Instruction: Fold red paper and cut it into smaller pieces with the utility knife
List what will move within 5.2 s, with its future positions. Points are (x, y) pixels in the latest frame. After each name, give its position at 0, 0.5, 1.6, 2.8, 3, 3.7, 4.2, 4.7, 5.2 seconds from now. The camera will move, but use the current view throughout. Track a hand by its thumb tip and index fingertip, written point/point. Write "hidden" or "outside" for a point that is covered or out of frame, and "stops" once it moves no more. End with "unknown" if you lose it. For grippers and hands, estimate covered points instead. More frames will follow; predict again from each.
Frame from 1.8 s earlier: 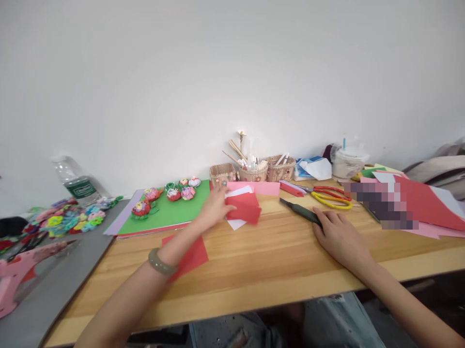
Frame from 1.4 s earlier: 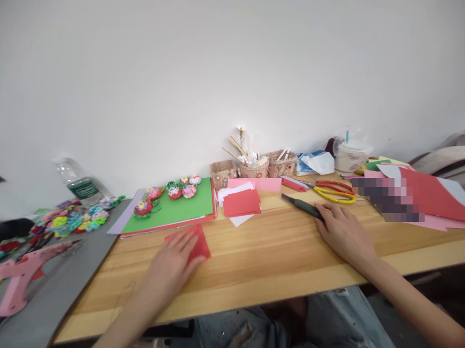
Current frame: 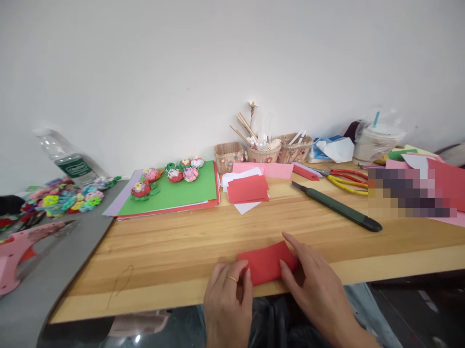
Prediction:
small red paper square: (266, 263) (263, 267) (264, 270) (263, 271) (263, 271) (265, 271) (265, 267) (264, 269) (246, 243)
dark green utility knife: (339, 207) (339, 207) (339, 207) (339, 207) (339, 207) (339, 207) (339, 207) (339, 207) (330, 201)
left hand: (242, 269)/(249, 263) (241, 270)/(243, 260) (238, 276)/(247, 275) (239, 277)/(249, 261) (239, 277)/(249, 261) (238, 277)/(249, 262) (275, 302)/(281, 280) (234, 309)/(248, 296) (264, 304)/(264, 270)
right hand: (286, 258)/(284, 236) (285, 262)/(283, 264) (289, 265)/(280, 263) (288, 265)/(281, 262) (287, 263)/(281, 262) (286, 300)/(269, 277) (301, 298)/(284, 276) (319, 297)/(294, 275) (336, 213)/(333, 200)

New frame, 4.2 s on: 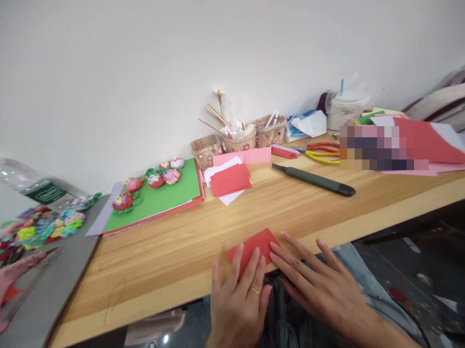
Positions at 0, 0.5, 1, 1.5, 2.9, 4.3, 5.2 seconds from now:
small red paper square: (254, 250) (254, 253) (233, 232) (236, 229) (235, 230) (240, 219) hidden
dark green utility knife: (315, 180) (315, 180) (305, 176) (300, 203) (293, 264) (320, 176) (320, 176)
stack of red and white paper pieces: (230, 180) (230, 180) (230, 180) (230, 180) (230, 180) (230, 180) (231, 168)
left hand: (264, 281)/(268, 259) (230, 295)/(241, 280) (255, 284)/(251, 253) (232, 227)/(240, 211) (242, 248)/(241, 208) (229, 210)/(229, 204) (226, 183)/(215, 159)
right hand: (288, 271)/(270, 255) (305, 267)/(280, 252) (314, 186)/(312, 174) (317, 217)/(303, 199) (332, 287)/(284, 261) (266, 201)/(257, 191) (246, 171)/(236, 150)

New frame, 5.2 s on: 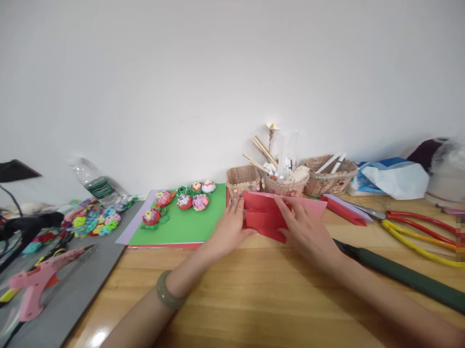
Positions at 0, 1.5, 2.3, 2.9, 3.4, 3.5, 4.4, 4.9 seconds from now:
stack of red and white paper pieces: (264, 217) (273, 210) (275, 212) (269, 212) (277, 216) stops
left hand: (255, 231)/(247, 197) (257, 219)/(246, 193) unknown
right hand: (283, 225)/(275, 196) (289, 220)/(295, 189) (292, 222)/(287, 197) (278, 232)/(269, 215) (243, 251)/(232, 244) (236, 252)/(228, 246) (221, 239)/(221, 241) (216, 225)/(210, 221)

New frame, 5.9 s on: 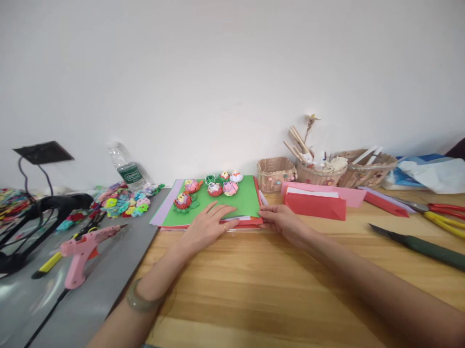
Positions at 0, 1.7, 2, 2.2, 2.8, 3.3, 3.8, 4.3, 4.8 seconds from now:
large red paper sheet: (251, 222) (295, 293) (350, 336) outside outside (362, 319) (347, 294) (340, 306) (336, 313)
green paper sheet: (212, 202) (218, 211) stops
left hand: (229, 223)/(239, 220) (227, 230)/(239, 228) (240, 239)/(248, 234) outside/(351, 335) outside outside (320, 274)/(319, 234) (331, 277)/(333, 275) (324, 267)/(331, 263)
right hand: (256, 205)/(251, 204) outside unknown

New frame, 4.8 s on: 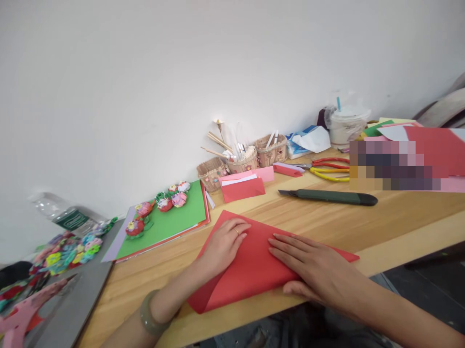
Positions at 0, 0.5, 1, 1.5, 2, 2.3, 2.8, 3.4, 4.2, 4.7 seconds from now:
left hand: (245, 233)/(253, 228) (244, 232)/(252, 230) (245, 233)/(253, 229) (251, 248)/(255, 230) (250, 250)/(253, 230) (250, 250)/(254, 230) (250, 250)/(254, 230) (248, 240)/(251, 228) (238, 230)/(252, 225) (238, 233)/(253, 226)
right hand: (280, 289)/(268, 251) (277, 280)/(264, 246) (277, 281)/(264, 246) (285, 310)/(267, 249) (320, 342)/(299, 258) outside/(344, 265) (396, 347)/(388, 269) (325, 297)/(300, 239) (260, 285)/(249, 234) outside/(214, 332)

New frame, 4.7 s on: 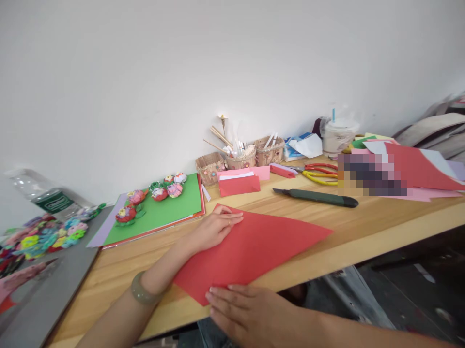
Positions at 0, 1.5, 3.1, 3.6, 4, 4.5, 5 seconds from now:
large red paper sheet: (243, 247) (252, 241) hidden (231, 271) (257, 265) (257, 264) (251, 232)
left hand: (233, 225)/(248, 219) (363, 333)/(314, 257) unknown
right hand: outside/(207, 312) (335, 295)/(315, 258) unknown

